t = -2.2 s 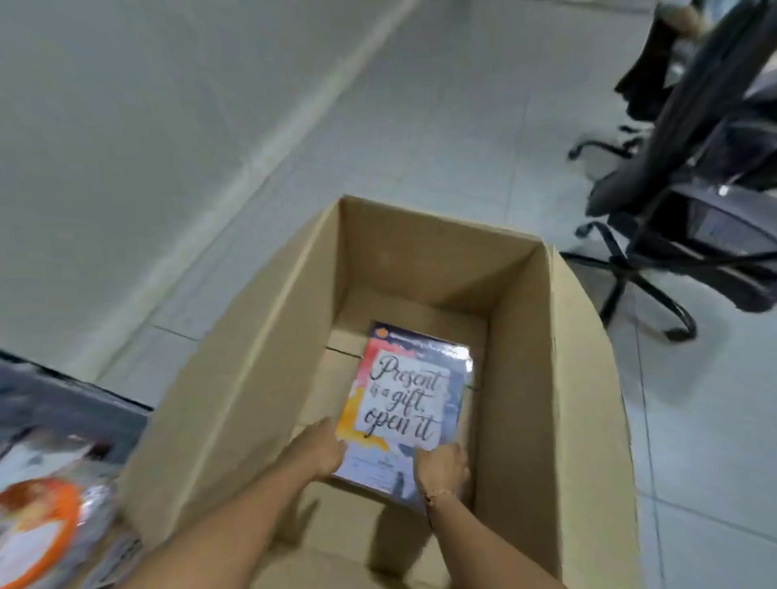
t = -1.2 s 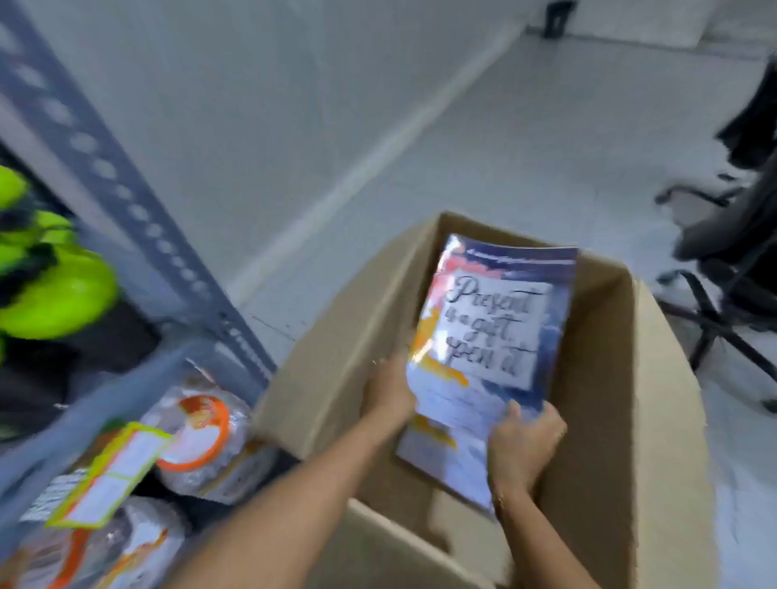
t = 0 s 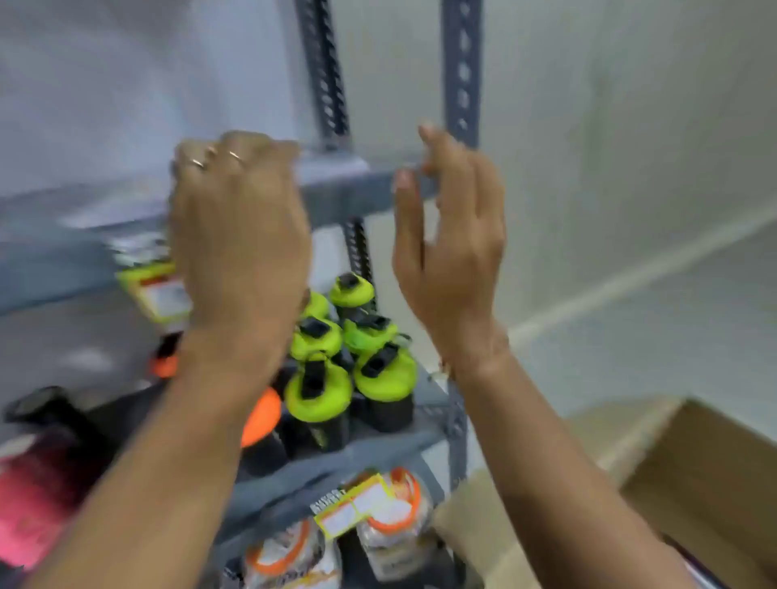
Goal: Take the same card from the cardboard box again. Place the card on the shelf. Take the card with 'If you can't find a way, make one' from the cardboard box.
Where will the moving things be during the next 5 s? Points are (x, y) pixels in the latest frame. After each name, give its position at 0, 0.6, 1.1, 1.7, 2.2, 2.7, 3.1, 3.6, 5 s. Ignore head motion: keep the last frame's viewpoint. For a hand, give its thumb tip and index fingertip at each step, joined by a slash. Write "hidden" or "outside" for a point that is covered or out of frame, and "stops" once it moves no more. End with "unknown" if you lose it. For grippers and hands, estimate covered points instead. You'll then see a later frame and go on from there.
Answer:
'Present is a gift, open it' notebook: hidden outside outside (523, 198) (193, 150) (232, 179) hidden hidden hidden
'If you can't find a way, make one' notebook: hidden hidden hidden hidden hidden outside outside outside (190, 145)
left hand: (275, 170)/(286, 145) outside outside (312, 375)/(288, 323) (57, 171)/(73, 185) (536, 380)/(547, 374) outside outside (88, 141)/(84, 145)
right hand: (415, 163)/(432, 134) outside outside unknown

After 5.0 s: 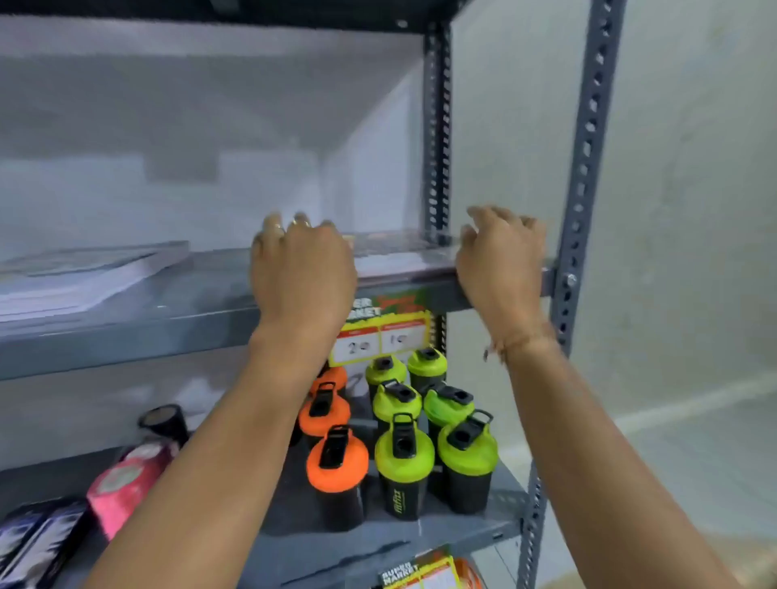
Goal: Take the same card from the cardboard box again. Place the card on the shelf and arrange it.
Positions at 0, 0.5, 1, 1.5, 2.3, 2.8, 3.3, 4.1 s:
'If you can't find a way, make one' notebook: hidden outside outside outside (383, 176) (376, 241) (384, 240) (388, 239)
left hand: (331, 241)/(317, 240) outside outside outside (310, 199)/(292, 204) (343, 258)/(342, 251) (325, 272)/(322, 250) (325, 260)/(316, 242)
right hand: (481, 227)/(471, 217) outside outside outside (474, 198)/(466, 201) (434, 250)/(433, 262) (462, 254)/(461, 232) (467, 247)/(470, 231)

